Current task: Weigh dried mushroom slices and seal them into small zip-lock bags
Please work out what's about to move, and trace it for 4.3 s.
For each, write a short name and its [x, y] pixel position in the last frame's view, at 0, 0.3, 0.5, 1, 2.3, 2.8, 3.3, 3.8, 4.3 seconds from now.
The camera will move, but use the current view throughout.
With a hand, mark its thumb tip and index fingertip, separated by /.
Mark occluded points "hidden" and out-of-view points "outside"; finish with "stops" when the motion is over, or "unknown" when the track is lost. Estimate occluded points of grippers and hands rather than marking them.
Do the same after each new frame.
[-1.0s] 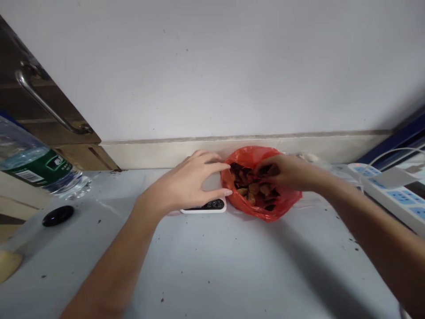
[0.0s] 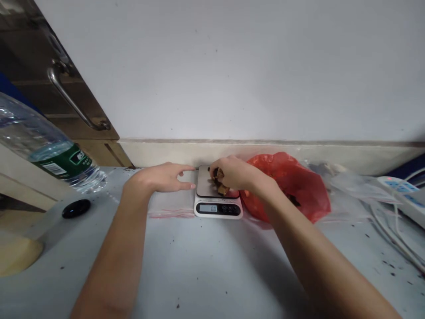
small clear zip-lock bag: [173, 202] [173, 202] [173, 202] [173, 202] [173, 202] [177, 198] [182, 184] [194, 172] [198, 168]
left hand: [195, 187]/[192, 169] [197, 186]/[195, 168] [196, 185]/[194, 168] [204, 188]/[201, 169] [167, 199]/[178, 194] [172, 209]/[175, 195] [167, 196]/[176, 185] [192, 177]/[177, 163] [195, 173]/[178, 159]
right hand: [227, 181]/[214, 185] [224, 179]/[216, 190] [220, 173]/[215, 182] [223, 175]/[217, 178] [250, 186]/[239, 184] [213, 183]/[222, 182] [212, 181]/[206, 182] [195, 179]/[186, 173] [198, 172]/[193, 173]

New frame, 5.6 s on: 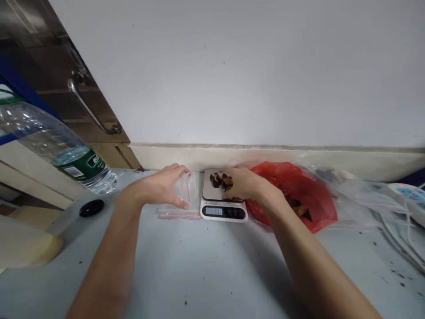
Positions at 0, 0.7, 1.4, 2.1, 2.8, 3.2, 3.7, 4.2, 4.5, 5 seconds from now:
bunch of dried mushroom slices: [222, 181] [217, 171] [216, 178] [212, 173] [199, 204] [225, 187] [229, 206] [228, 202] [224, 201] [240, 199]
small clear zip-lock bag: [185, 189] [199, 182] [186, 179] [199, 184] [200, 187] [222, 174] [223, 192] [224, 189] [223, 188] [248, 185]
left hand: [188, 207]/[189, 178] [221, 200]/[205, 176] [204, 188]/[195, 161] [218, 197]/[208, 174] [222, 178]/[220, 161] [215, 156]/[206, 161] [224, 170]/[221, 178] [213, 169]/[207, 181] [207, 167]/[204, 178] [262, 163]/[266, 172]
right hand: [228, 197]/[218, 180] [215, 180]/[206, 174] [209, 184]/[209, 174] [211, 178]/[210, 168] [217, 168]/[215, 173] [228, 162]/[240, 163] [222, 173]/[228, 181] [235, 174]/[242, 180] [249, 173]/[256, 179] [263, 187]/[257, 187]

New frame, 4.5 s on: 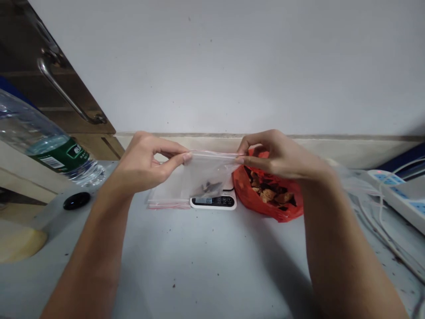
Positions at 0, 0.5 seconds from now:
bunch of dried mushroom slices: [209, 188] [223, 184]
small clear zip-lock bag: [209, 175] [234, 172]
left hand: [192, 155]/[190, 166] [246, 147]/[250, 157]
right hand: [236, 160]/[242, 166] [248, 173]/[243, 173]

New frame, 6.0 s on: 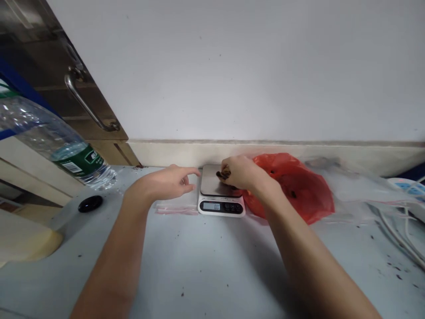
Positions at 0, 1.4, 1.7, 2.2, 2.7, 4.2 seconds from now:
bunch of dried mushroom slices: [224, 175] [221, 182] [221, 182] [221, 182] [221, 182] [217, 170]
small clear zip-lock bag: [178, 201] [178, 201] [181, 193] [191, 170] [207, 171] [200, 180]
left hand: [192, 186]/[198, 177] [173, 207]/[180, 204] [168, 197]/[178, 201] [190, 163]/[187, 156] [210, 173]/[209, 140] [216, 205]/[206, 177]
right hand: [223, 177]/[222, 179] [221, 168]/[231, 175] [214, 170]/[218, 172] [195, 172]/[202, 187] [207, 169]/[209, 173] [217, 176]/[206, 171]

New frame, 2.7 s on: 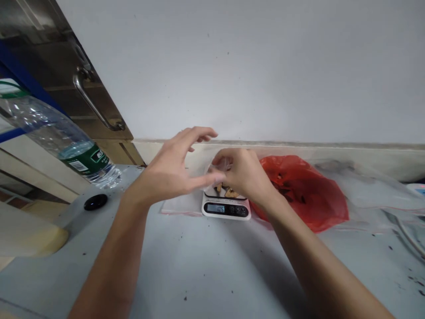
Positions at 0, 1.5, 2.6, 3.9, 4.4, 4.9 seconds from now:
bunch of dried mushroom slices: [226, 191] [223, 170] [221, 179] [220, 181] stops
small clear zip-lock bag: [214, 173] [205, 181] [192, 181] stops
left hand: [215, 174]/[215, 141] [221, 208]/[211, 178] [210, 199]/[206, 168] [216, 198]/[208, 172] [210, 196]/[200, 167] [213, 200]/[206, 170]
right hand: [212, 170]/[215, 174] [223, 177]/[211, 172] [239, 191]/[227, 184] [212, 165]/[210, 160] [234, 181]/[219, 185] [234, 177]/[225, 177]

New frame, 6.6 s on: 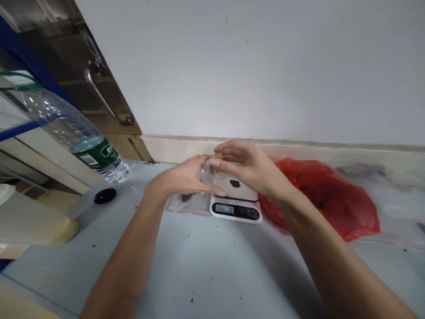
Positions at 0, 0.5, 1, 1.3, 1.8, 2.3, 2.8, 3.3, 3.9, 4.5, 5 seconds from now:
bunch of dried mushroom slices: [214, 167] [221, 178] [229, 193] [235, 203] [246, 192] [247, 191] [245, 191] [318, 210] [389, 162] [389, 166] [389, 166]
small clear zip-lock bag: [203, 179] [200, 185] [201, 170] [228, 182] [245, 179] [245, 180] [249, 180] [349, 201] [395, 185] outside outside
left hand: [227, 193]/[218, 167] [201, 202]/[207, 174] [209, 177]/[212, 150] [222, 157]/[229, 155] [234, 155]/[231, 170] [234, 157]/[226, 172] [224, 154]/[217, 168] [404, 150]/[365, 160] [337, 192]/[317, 200] [279, 185]/[270, 193] [265, 184]/[260, 191]
right hand: [210, 162]/[215, 155] [229, 183]/[221, 181] [227, 174]/[222, 171] [242, 147]/[247, 155] [239, 162]/[246, 168] [251, 169]/[266, 177] [281, 168]/[296, 176] [330, 197]/[322, 204] [370, 204]/[355, 173] [287, 185]/[287, 176] [273, 203]/[276, 194]

